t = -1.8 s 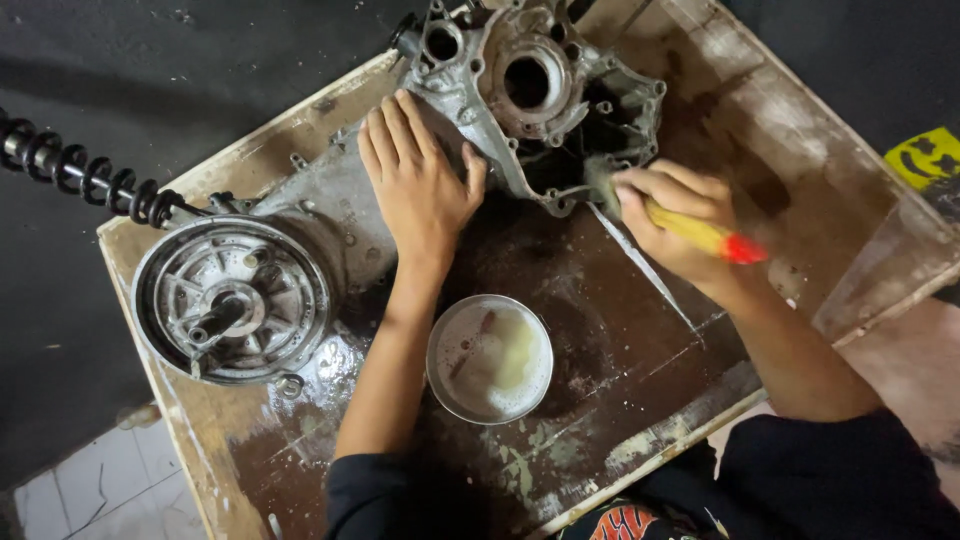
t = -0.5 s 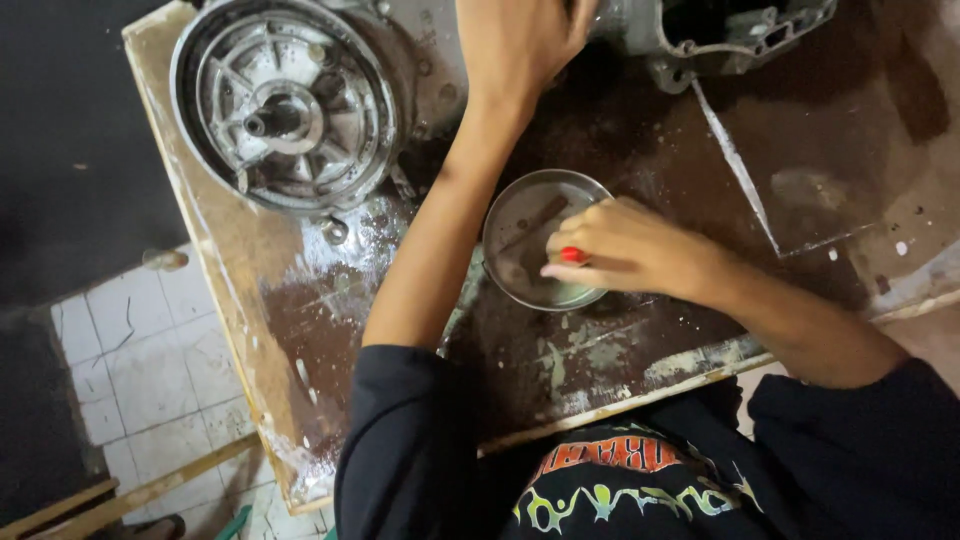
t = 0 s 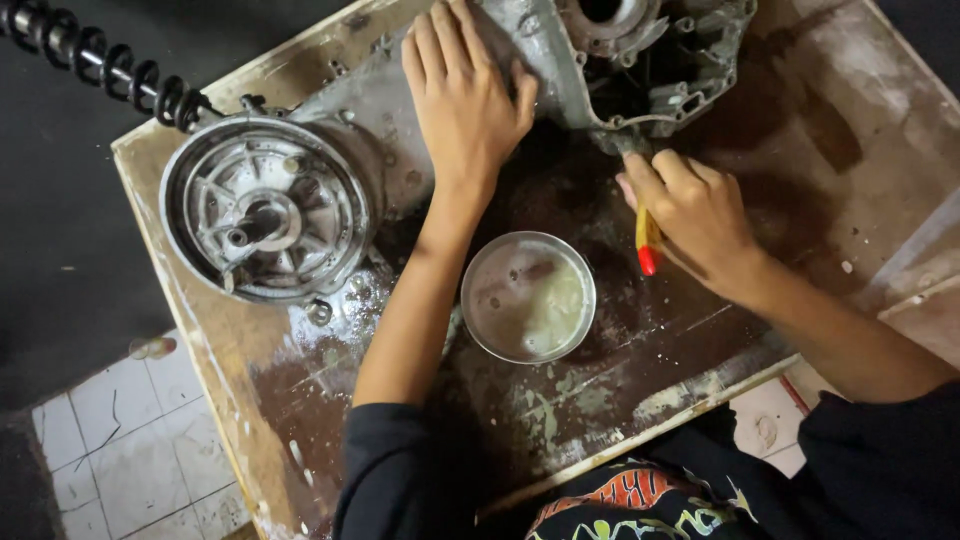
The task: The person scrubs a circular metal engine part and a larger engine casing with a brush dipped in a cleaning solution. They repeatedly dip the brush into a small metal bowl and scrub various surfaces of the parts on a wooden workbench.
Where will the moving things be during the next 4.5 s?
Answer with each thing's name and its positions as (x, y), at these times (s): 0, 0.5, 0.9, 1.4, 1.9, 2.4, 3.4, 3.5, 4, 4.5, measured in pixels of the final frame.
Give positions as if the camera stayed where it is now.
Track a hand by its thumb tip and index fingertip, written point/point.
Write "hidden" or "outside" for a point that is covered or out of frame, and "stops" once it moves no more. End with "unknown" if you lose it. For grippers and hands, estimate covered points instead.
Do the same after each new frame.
yellow paintbrush with red tip: (642, 213) (634, 234) (640, 247) (631, 219) (665, 216) (689, 229) (538, 125) (512, 88) (456, 118) (477, 179)
metal engine casing with round hub and shock absorber: (427, 105) (420, 113) (427, 109) (425, 108) (431, 109) (429, 115) (436, 84) (436, 84) (425, 84) (434, 92)
left hand: (521, 64)/(448, 0) (515, 66)/(441, 1) (517, 64)/outside (518, 65)/outside (519, 67)/outside (512, 68)/(447, 2) (213, 268)/(158, 241) (154, 281)/(85, 229) (158, 290)/(145, 187) (185, 284)/(182, 195)
right hand: (625, 184)/(630, 156) (604, 200)/(605, 174) (607, 208)/(608, 183) (601, 184)/(603, 159) (617, 176)/(623, 153) (630, 188)/(636, 157) (535, 116)/(546, 98) (497, 68)/(513, 52) (400, 111)/(405, 113) (413, 163)/(417, 169)

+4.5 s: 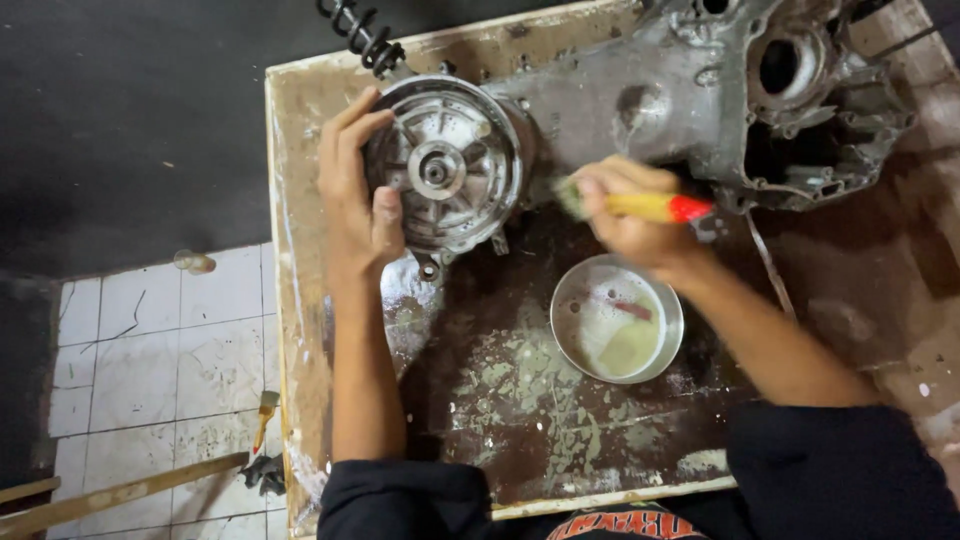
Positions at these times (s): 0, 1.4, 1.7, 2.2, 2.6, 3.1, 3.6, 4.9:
yellow paintbrush with red tip: (633, 204) (586, 77) (607, 44) (579, 72) outside outside (537, 30) (608, 111)
left hand: (383, 187)/(384, 114) (404, 181)/(366, 115) (401, 174)/(378, 127) (397, 173)/(380, 128) (396, 165)/(376, 121) (400, 170)/(380, 123) (398, 170)/(380, 123) (392, 157)/(378, 115)
right hand: (586, 168)/(578, 175) (546, 68)/(531, 94) (556, 37)/(537, 58) (550, 48)/(555, 95) outside outside/(584, 8) (505, 36)/(525, 73) (629, 92)/(629, 102)

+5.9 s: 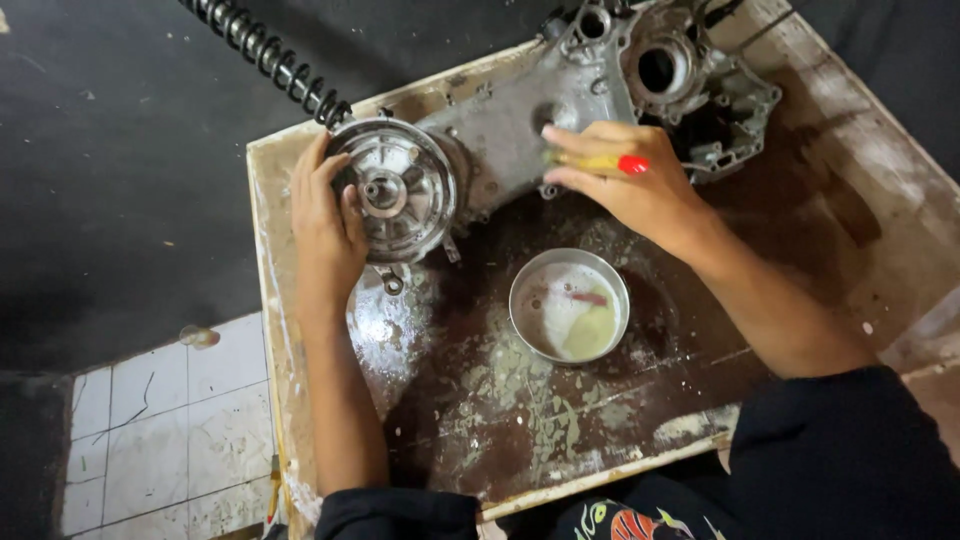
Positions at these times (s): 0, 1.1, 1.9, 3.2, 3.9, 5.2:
yellow paintbrush with red tip: (593, 162) outside (629, 2) (578, 49) (562, 40) (635, 262)
right hand: (549, 180)/(543, 142) (577, 33)/(575, 21) (587, 34)/(589, 28) (548, 69)/(566, 62) (537, 56)/(575, 72) (578, 260)/(574, 245)

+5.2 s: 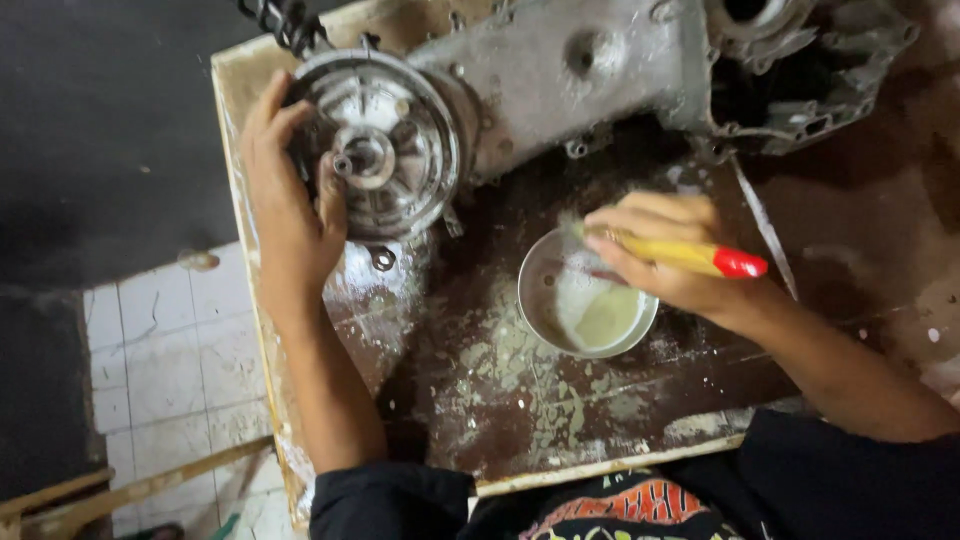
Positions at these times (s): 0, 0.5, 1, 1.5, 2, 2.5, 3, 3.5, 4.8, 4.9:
yellow paintbrush with red tip: (665, 252) (595, 310) (582, 292) (634, 151) (552, 233) (549, 254) (485, 338) (471, 339) (672, 180) (631, 204)
metal engine casing with round hub and shock absorber: (558, 75) (546, 75) (527, 79) (541, 83) (531, 89) (541, 90) (541, 81) (542, 91) (558, 96) (559, 99)
left hand: (321, 157)/(304, 114) (331, 167)/(302, 122) (326, 179)/(306, 125) (322, 176)/(278, 135) (315, 173)/(270, 128) (317, 171)/(270, 125) (308, 175)/(261, 126) (312, 179)/(267, 126) stops
right hand: (593, 244)/(590, 225) (575, 306)/(568, 289) (583, 304)/(556, 275) (559, 154)/(550, 139) (496, 230)/(495, 212) (487, 253)/(492, 239) (468, 306)/(453, 296) (447, 303)/(438, 298) (649, 143)/(656, 139) (630, 150)/(637, 149)

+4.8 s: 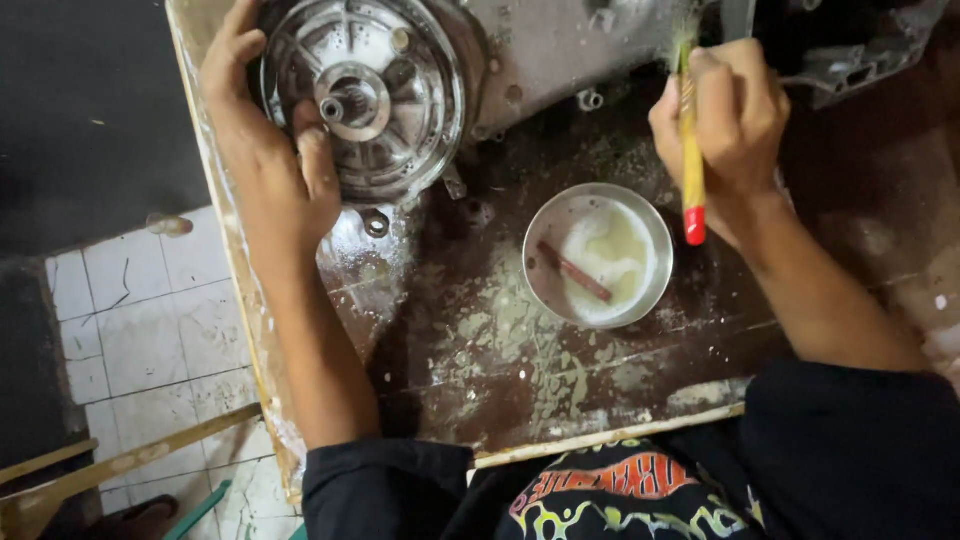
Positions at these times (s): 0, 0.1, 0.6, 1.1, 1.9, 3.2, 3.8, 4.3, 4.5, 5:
yellow paintbrush with red tip: (690, 132) (645, 157) (729, 205) (726, 196) (759, 183) (914, 140) (827, 182) (794, 186) (889, 130) (810, 167)
metal engine casing with round hub and shock absorber: (578, 27) (578, 30) (581, 0) outside outside (522, 14) (536, 12) (528, 16) (520, 16) (515, 13)
left hand: (299, 112)/(254, 41) (297, 113)/(251, 43) (305, 100)/(240, 28) (317, 92)/(246, 17) (324, 95)/(244, 18) (324, 124)/(240, 51) (340, 123)/(258, 50) (358, 141)/(262, 62) (364, 147)/(266, 75) (355, 140)/(255, 71)
right hand: (668, 91)/(676, 86) (647, 98)/(655, 96) (722, 150)/(736, 131) (712, 161)/(735, 143) (740, 144)/(757, 123) (870, 97)/(882, 95) (807, 129)/(809, 135) (788, 132)/(796, 132) (867, 84)/(871, 89) (799, 117)/(801, 124)

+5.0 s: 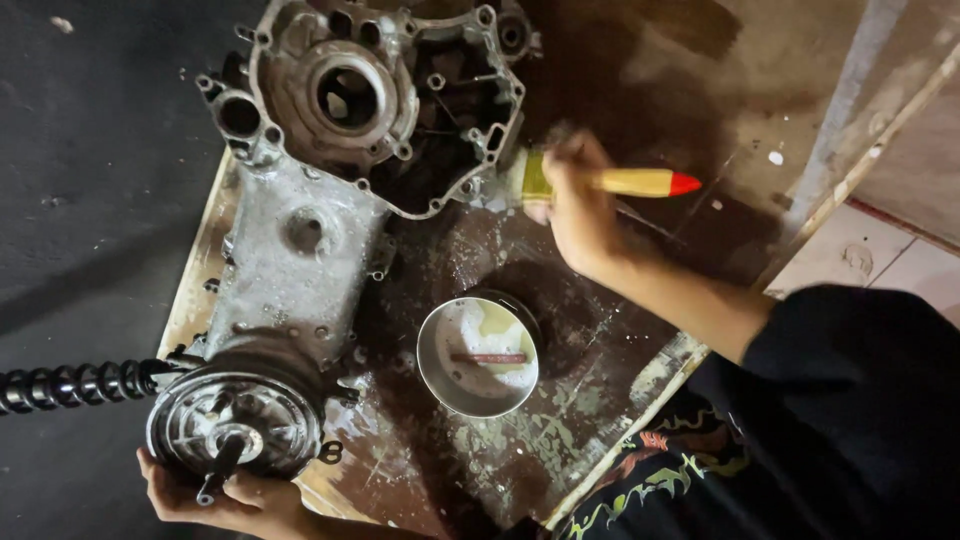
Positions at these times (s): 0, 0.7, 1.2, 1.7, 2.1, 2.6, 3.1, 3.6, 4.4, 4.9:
yellow paintbrush with red tip: (600, 180) (617, 181) (599, 233) (674, 193) (650, 187) (576, 94) (513, 399) (520, 390) (438, 141) (431, 123)
metal engine casing with round hub and shock absorber: (297, 252) (305, 264) (299, 274) (306, 276) (306, 271) (315, 274) (319, 278) (342, 282) (303, 296) (305, 286)
left hand: (230, 476)/(152, 464) (211, 485)/(149, 471) (194, 487)/(129, 472) (186, 496)/(128, 477) (185, 493)/(131, 474) (195, 491)/(141, 471) (200, 500)/(151, 477) (221, 486)/(174, 463) (434, 257)/(291, 175) (425, 262)/(310, 174)
right hand: (560, 150)/(565, 154) (580, 139)/(590, 136) (563, 189)/(571, 191) (619, 176)/(624, 186) (591, 153)/(595, 162) (514, 101)/(518, 83) (478, 408)/(482, 392) (514, 382)/(501, 384) (389, 166)/(396, 152) (398, 137)/(398, 122)

